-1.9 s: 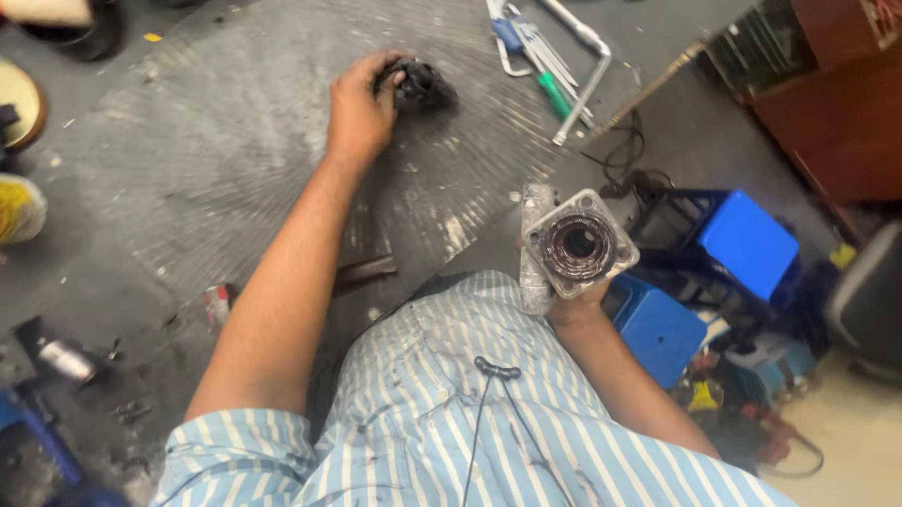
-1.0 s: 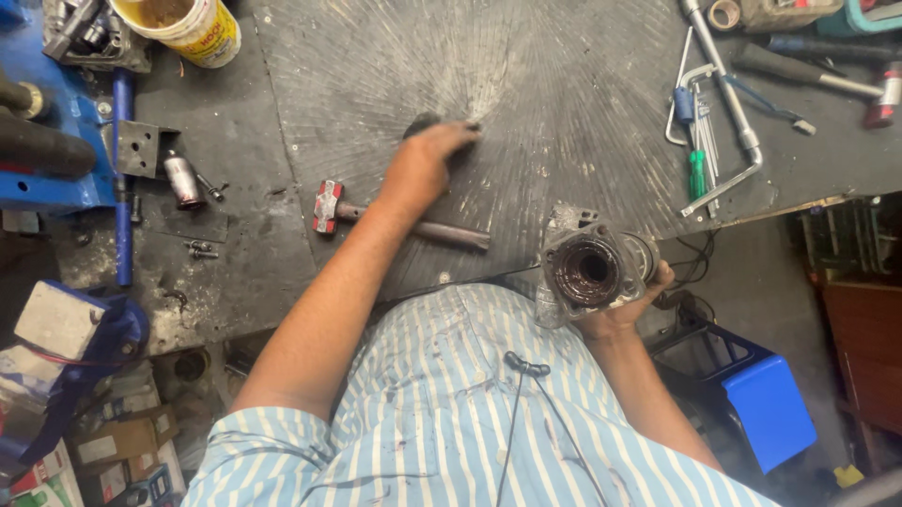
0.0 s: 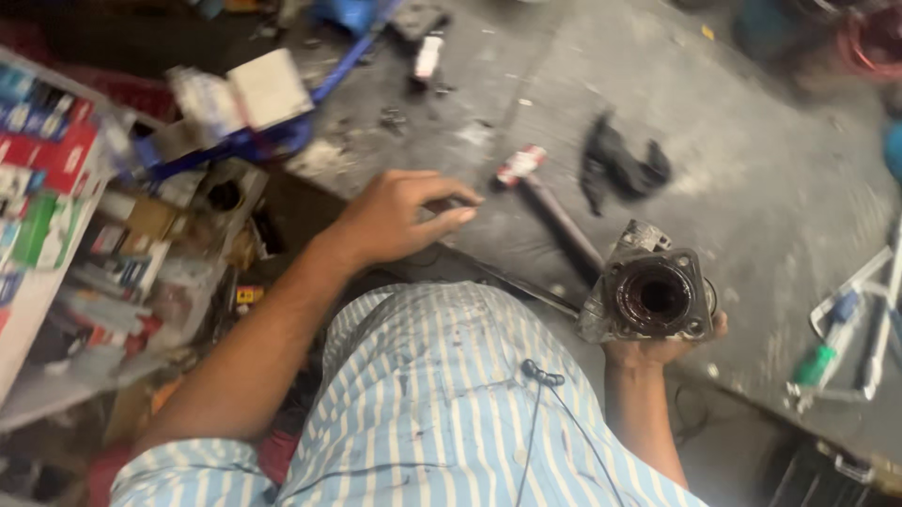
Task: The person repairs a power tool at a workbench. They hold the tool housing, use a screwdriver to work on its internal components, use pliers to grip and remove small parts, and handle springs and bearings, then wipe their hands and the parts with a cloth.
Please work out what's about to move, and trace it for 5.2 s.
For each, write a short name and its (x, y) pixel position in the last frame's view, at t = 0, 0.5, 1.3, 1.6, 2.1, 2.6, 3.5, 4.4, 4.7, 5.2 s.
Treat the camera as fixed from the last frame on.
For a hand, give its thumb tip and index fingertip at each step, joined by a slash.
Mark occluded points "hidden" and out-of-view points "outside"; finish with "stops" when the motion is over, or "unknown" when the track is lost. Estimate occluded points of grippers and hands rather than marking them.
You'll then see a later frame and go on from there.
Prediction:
grey metal power tool housing: (651, 292) (267, 149) (119, 114) (115, 130) (85, 141) (105, 112) (90, 80) (65, 90) (51, 92) (64, 95)
steel vise handle: hidden (159, 183) (201, 192) (199, 198) (159, 142) (225, 217) (119, 100) (181, 191) (153, 218) (200, 175)
small black rubber cap: hidden (243, 143) outside outside outside outside outside outside outside outside
black tapered chuck sleeve: hidden (286, 152) (78, 63) (83, 88) (49, 126) (70, 81) (59, 65) (38, 82) (23, 89) (43, 88)
left hand: (463, 218)/(467, 199) (136, 181)/(167, 187) (172, 174)/(207, 180) (182, 176)/(208, 187) (122, 146)/(157, 161) (218, 235)/(233, 223) (123, 125)/(150, 113) (194, 165)/(204, 202) (150, 243)/(165, 239) (177, 123)/(227, 148)
right hand: (729, 315)/(671, 269) (317, 183)/(346, 116) (154, 127)/(148, 34) (156, 153)/(122, 59) (145, 185)/(65, 89) (153, 150)/(115, 55) (134, 140)/(101, 45) (109, 151)/(62, 47) (95, 155)/(44, 54) (103, 150)/(75, 52)

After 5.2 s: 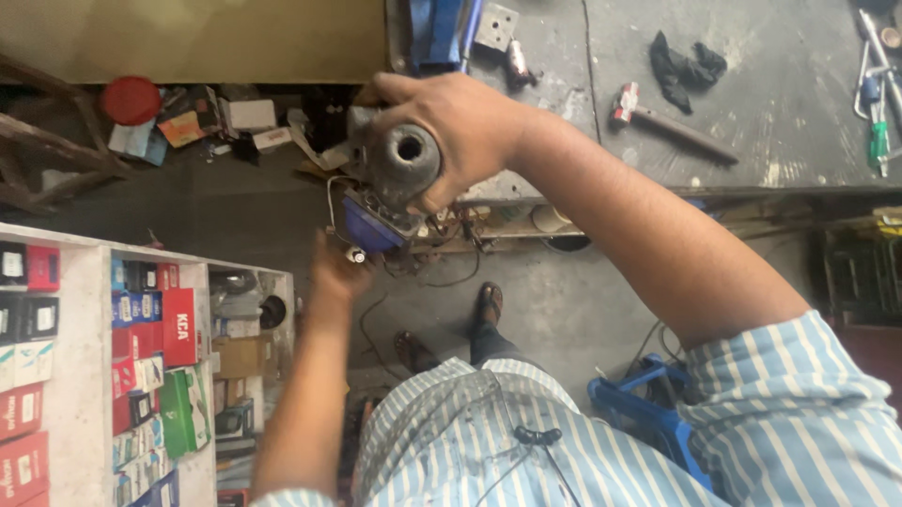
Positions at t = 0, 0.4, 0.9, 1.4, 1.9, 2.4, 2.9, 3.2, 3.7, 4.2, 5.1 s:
black cloth rag: (685, 70) (685, 70) (685, 70) (685, 70) (685, 70) (685, 70) (685, 70) (679, 73) (899, 93) (896, 88) (841, 122)
steel vise handle: (348, 252) (311, 228) (314, 236) (342, 254) (353, 267) hidden hidden hidden hidden hidden hidden
small black rubber cap: (409, 148) (410, 152) (407, 148) (386, 153) (407, 132) stops
left hand: (313, 217)/(360, 218) (225, 161)/(261, 180) (243, 204)/(285, 208) (274, 226)/(299, 233) (368, 272)/(352, 250) (444, 299)/(441, 302) (657, 171)/(669, 124) (674, 110)/(687, 68) outside/(868, 75) outside (816, 158)/(867, 106)
right hand: (422, 207)/(374, 141) (424, 212)/(364, 146) (400, 115)/(380, 93) (325, 82)/(330, 73) (414, 106)/(411, 81) (533, 249)/(541, 224) (660, 216)/(677, 192) (728, 208)/(748, 186) (896, 110)/(872, 85) outside/(852, 91) (899, 118)/(829, 96)

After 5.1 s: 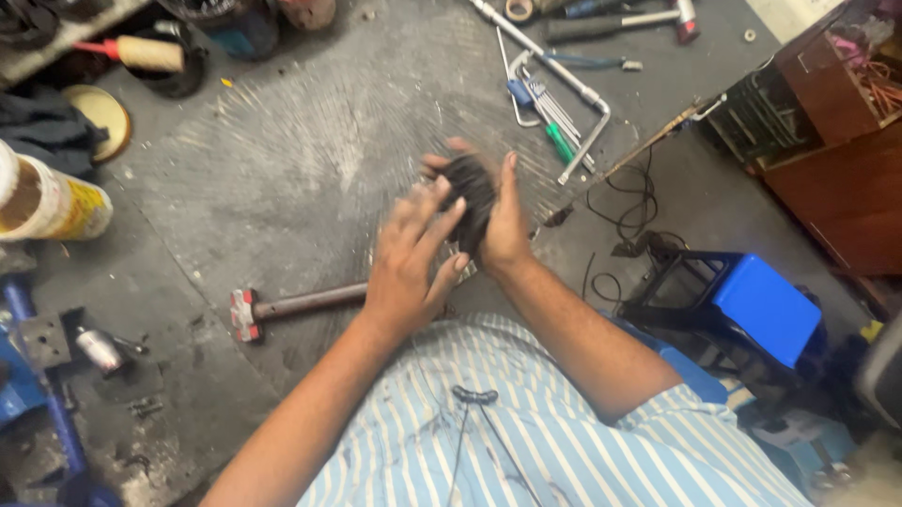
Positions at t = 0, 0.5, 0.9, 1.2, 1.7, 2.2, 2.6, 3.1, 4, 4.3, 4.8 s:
black cloth rag: (469, 197) (337, 205) (313, 202) stops
green-handled screwdriver: (554, 134) (551, 130) (518, 132) (446, 230) (492, 271) (314, 364) (264, 479) outside outside outside outside
left hand: (462, 260)/(452, 203) (336, 192)/(328, 186) (396, 215)/(378, 168) (417, 254)/(415, 227) (297, 319)/(300, 301) (283, 384)/(268, 372) outside/(235, 503) outside outside outside outside
right hand: (519, 164)/(455, 158) (525, 141)/(546, 121) (505, 144)/(507, 119) (452, 253)/(443, 215) (489, 288)/(477, 263) (374, 356)/(354, 335) (338, 458)/(323, 458) outside outside outside outside

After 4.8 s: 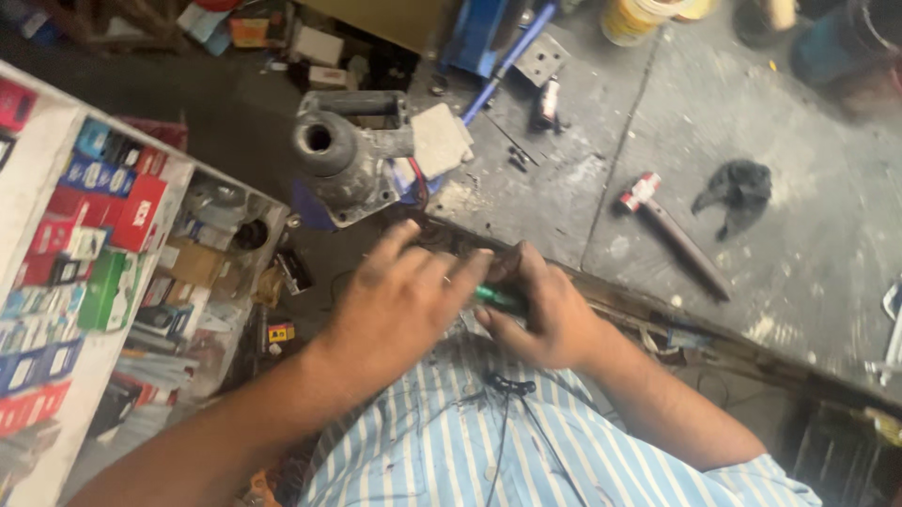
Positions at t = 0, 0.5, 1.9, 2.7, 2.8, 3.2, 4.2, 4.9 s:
green-handled screwdriver: (486, 294) (99, 233) (251, 185) (249, 176) (260, 174) (246, 184) (282, 194) (239, 168)
small black rubber cap: (318, 139) (318, 139) (318, 139) (318, 139) (318, 139) (318, 139) (285, 143) (291, 129)
left hand: (448, 287)/(463, 263) (159, 227)/(133, 191) (213, 243)/(293, 167) (198, 232)/(279, 164) (209, 234)/(286, 164) (234, 234)/(275, 175) (268, 228)/(272, 192) (249, 191)/(250, 151)
right hand: (483, 320)/(501, 283) (379, 227)/(397, 125) (328, 198)/(337, 108) (323, 192)/(335, 101) (321, 190)/(335, 101) (316, 192)/(331, 103) (300, 201)/(284, 103) (308, 176)/(303, 83)

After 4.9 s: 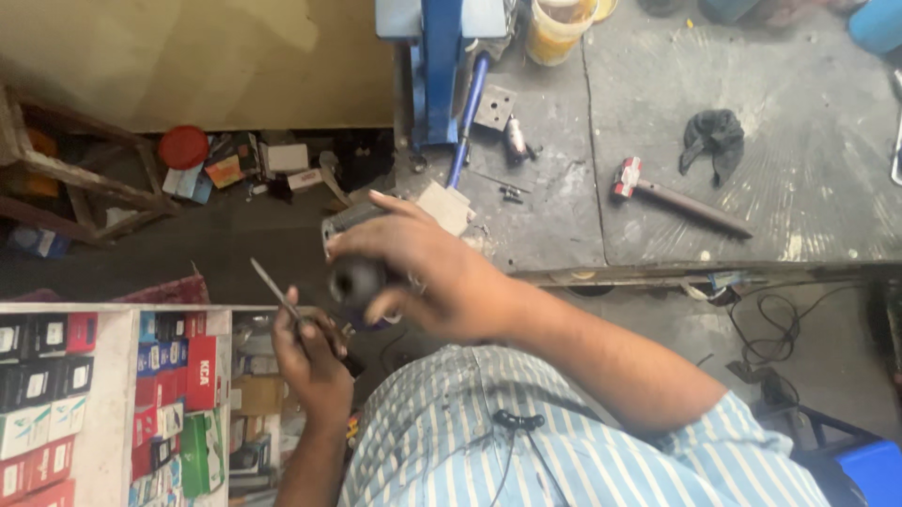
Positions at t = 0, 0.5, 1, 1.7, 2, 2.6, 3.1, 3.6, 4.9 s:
green-handled screwdriver: (293, 311) (314, 342) (343, 346) (277, 339) (223, 335) (204, 302) (135, 359) (149, 381) (353, 372)
small black rubber cap: (352, 283) (525, 219) (557, 144) stops
black tapered chuck sleeve: (371, 286) (371, 286) (371, 286) (371, 286) (370, 278) (379, 289) (375, 281) (539, 177) (609, 104)
left hand: (310, 327)/(295, 293) (329, 352)/(319, 329) (369, 351)/(346, 335) (284, 353)/(245, 352) (186, 342)/(132, 332) (160, 293)/(77, 262) (97, 376)/outside (125, 395)/(98, 388) (380, 334)/(352, 323)
right hand: (376, 311)/(345, 243) (520, 232)/(534, 210) (550, 159)/(559, 127) (433, 326)/(413, 214) (357, 341)/(347, 230) (355, 321)/(354, 279) (361, 323)/(350, 265) (580, 145)/(542, 138) (592, 120)/(622, 77)

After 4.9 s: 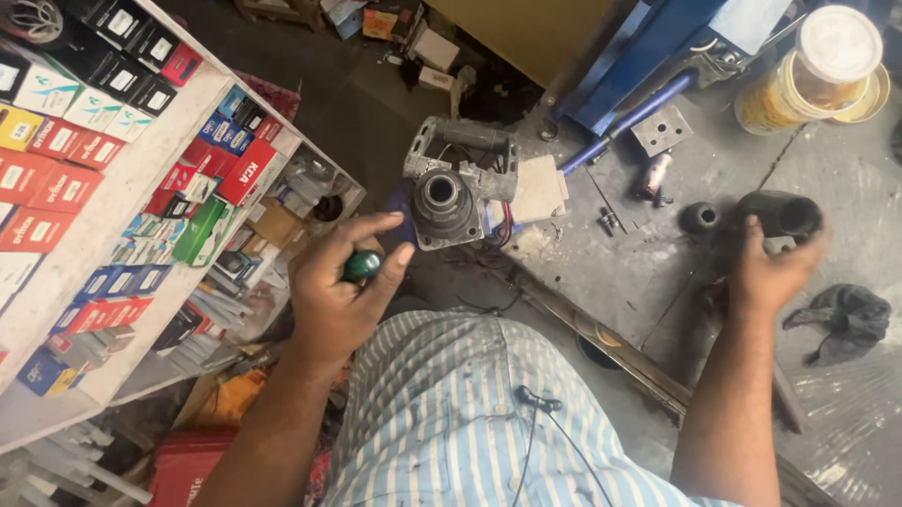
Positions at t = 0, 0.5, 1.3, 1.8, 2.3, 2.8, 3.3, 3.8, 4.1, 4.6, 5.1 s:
green-handled screwdriver: (361, 266) (383, 243) (362, 156) (394, 128) (332, 116) (504, 114) outside (600, 65) (613, 231) (658, 323) (775, 375)
black tapered chuck sleeve: (779, 215) (757, 226) stops
left hand: (408, 254)/(392, 224) (436, 244)/(434, 222) (407, 206)/(434, 143) (399, 211)/(440, 173) (258, 145)/(286, 101) (410, 95)/(377, 170) outside/(535, 73) (582, 57)/(476, 197) (457, 381)/(479, 377) (574, 346)/(607, 350) (744, 420)/(746, 409)
right hand: (746, 217)/(816, 199) (533, 252)/(580, 215) (432, 238)/(451, 185) (420, 246)/(443, 196) (416, 244)/(437, 193) (395, 247)/(432, 185) (402, 248)/(431, 191) (395, 244)/(421, 179) (424, 256)/(479, 200) (593, 385)/(579, 381) (775, 506)/(804, 454)

